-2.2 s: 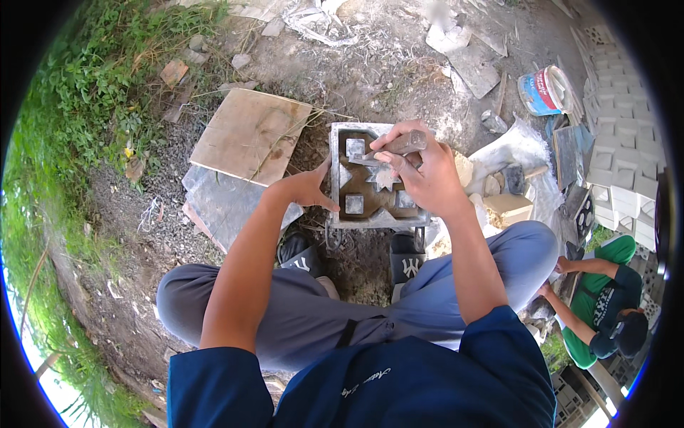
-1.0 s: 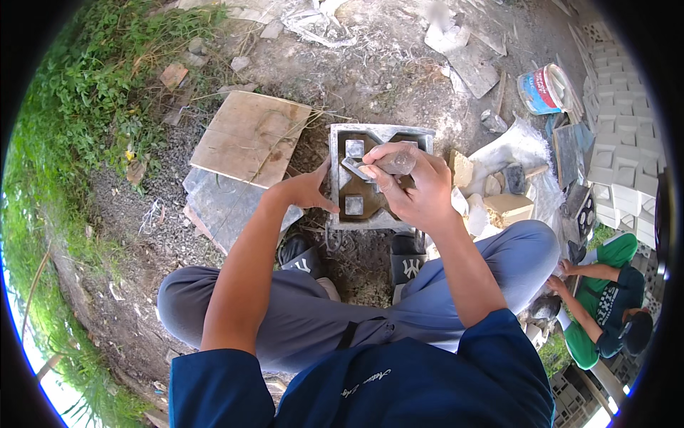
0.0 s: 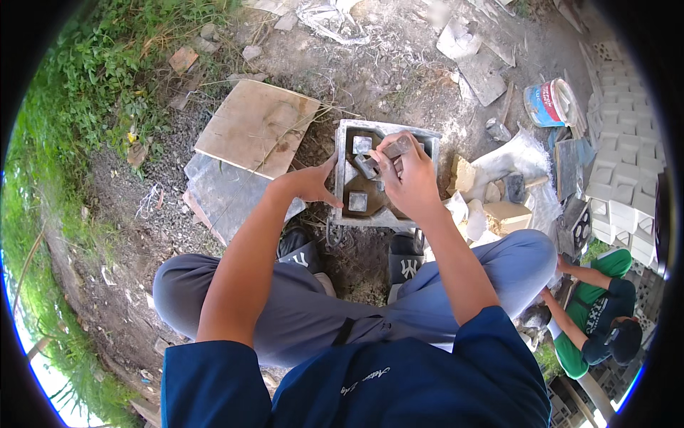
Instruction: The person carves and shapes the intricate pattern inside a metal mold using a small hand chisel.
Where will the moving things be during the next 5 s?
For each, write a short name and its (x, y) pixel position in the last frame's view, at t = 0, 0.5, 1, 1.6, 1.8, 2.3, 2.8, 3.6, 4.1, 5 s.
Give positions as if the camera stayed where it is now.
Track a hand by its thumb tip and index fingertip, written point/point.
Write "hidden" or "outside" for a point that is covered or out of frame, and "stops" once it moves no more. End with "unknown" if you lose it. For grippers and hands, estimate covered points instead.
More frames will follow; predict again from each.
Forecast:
metal hand chisel with a flat tamping head: (385, 155) (387, 167) (385, 177) (385, 180) (392, 188) (398, 197) (389, 178) (357, 134) stops
left hand: (339, 210)/(334, 150) (340, 210)/(333, 149) (340, 210)/(334, 150) (337, 210)/(332, 150) (341, 210)/(334, 149) (341, 210)/(335, 150) (338, 211)/(331, 149) (342, 211)/(330, 152) (341, 210)/(331, 153) (342, 190)/(333, 151)
right hand: (374, 158)/(385, 151) (374, 171)/(389, 164) (372, 184)/(386, 173) (376, 186)/(384, 176) (378, 189)/(389, 182) (382, 192)/(393, 186) (386, 178)/(392, 170) (350, 143)/(352, 130) (351, 142)/(353, 130) (357, 145)/(357, 131)

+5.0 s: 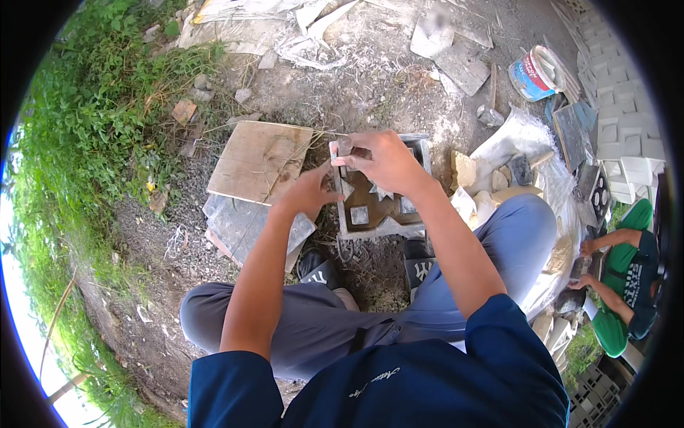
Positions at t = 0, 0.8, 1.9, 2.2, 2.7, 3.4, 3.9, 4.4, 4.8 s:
metal hand chisel with a flat tamping head: (344, 150) (328, 147) (381, 141) (371, 163) (357, 168) (352, 173) stops
left hand: (344, 206)/(332, 171) (359, 208)/(320, 177) (354, 192)/(341, 200) stops
right hand: (341, 162)/(340, 149) (323, 156)/(323, 151) (427, 77)/(423, 112) (386, 128)/(399, 162) (361, 148)/(368, 180) (344, 153)/(361, 180) (352, 145)/(367, 176) (358, 146)/(366, 180) (356, 140)/(362, 175)

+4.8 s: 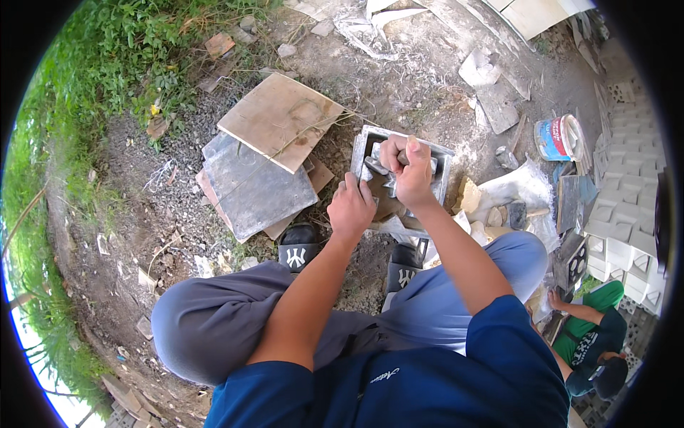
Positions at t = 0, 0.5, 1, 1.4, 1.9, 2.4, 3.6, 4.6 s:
metal hand chisel with a flat tamping head: (391, 163) (394, 167) (394, 166) (387, 164) (387, 164) (391, 174) (400, 179) (402, 180)
right hand: (409, 132)/(396, 166) (415, 134)/(401, 164) (419, 132)/(404, 163) (409, 132)/(396, 163) (403, 133)/(389, 165) (418, 149)/(400, 177) (433, 158)/(414, 187) (426, 157)/(409, 185)

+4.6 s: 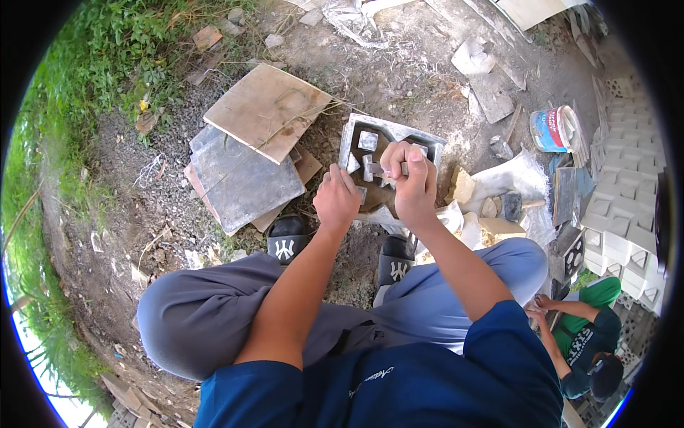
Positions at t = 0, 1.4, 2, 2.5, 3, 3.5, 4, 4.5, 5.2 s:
metal hand chisel with a flat tamping head: (387, 169) (381, 159) (372, 169) (386, 165) (465, 156) (459, 143) (435, 143) (434, 133) (414, 122)
left hand: (342, 172)/(338, 177) (318, 172)/(322, 178) (317, 174)/(321, 181) (323, 172)/(326, 180) (352, 169)/(329, 171) (380, 192)/(381, 161) (379, 192)/(375, 163) (380, 193)/(372, 164) (383, 195)/(374, 166)
right hand: (412, 144)/(395, 174) (408, 129)/(384, 150) (410, 159)/(378, 175) (424, 143)/(400, 166) (506, 134)/(489, 166) (498, 119)/(483, 148) (456, 119)/(447, 151) (451, 127)/(451, 165) (453, 115)/(443, 154)

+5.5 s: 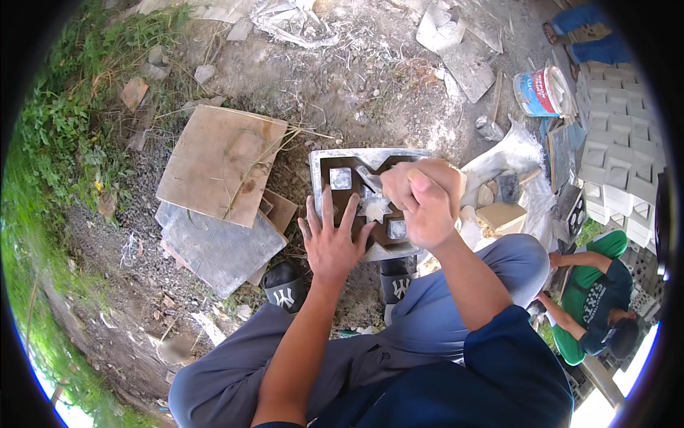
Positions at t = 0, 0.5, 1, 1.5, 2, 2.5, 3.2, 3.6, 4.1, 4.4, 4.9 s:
metal hand chisel with a flat tamping head: (390, 183) (396, 183) (397, 178) (391, 188) (385, 181) (388, 186) (391, 196) (395, 200) (384, 196) (385, 193) (379, 189)
left hand: (369, 223)/(353, 194) (369, 223)/(354, 193) (370, 224)/(354, 195) (371, 223)/(355, 192) (370, 223)/(353, 194) (368, 223)/(344, 199) (370, 222)/(339, 198) (369, 222)/(338, 198) (366, 222)/(332, 200) (368, 221)/(334, 198) (370, 222)/(338, 197)
right hand: (419, 176)/(416, 207) (420, 186)/(424, 210) (418, 177)/(422, 202) (417, 166)/(413, 202) (414, 155)/(394, 192) (394, 162)/(385, 188) (389, 173)/(388, 200) (382, 168)/(385, 197) (383, 160)/(380, 194) (386, 170)/(389, 199) (369, 154)/(375, 186)

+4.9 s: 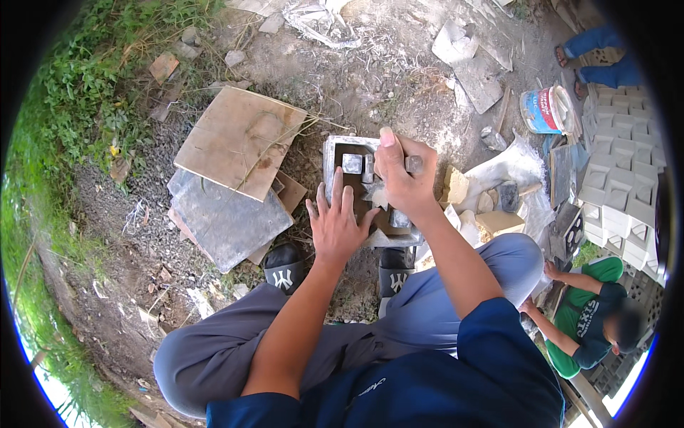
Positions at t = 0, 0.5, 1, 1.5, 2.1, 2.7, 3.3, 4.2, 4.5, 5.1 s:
metal hand chisel with a flat tamping head: (387, 167) (392, 169) (395, 170) (393, 168) (399, 165) (400, 170) (411, 161) (391, 165) (403, 163) (356, 145)
right hand: (380, 135)/(383, 166) (386, 133)/(387, 167) (398, 134)/(394, 167) (394, 130)/(395, 168) (402, 126)/(395, 163) (406, 134)/(393, 168) (421, 119)/(407, 155) (376, 132)/(379, 160) (456, 164)/(419, 170) (386, 126)/(384, 166)

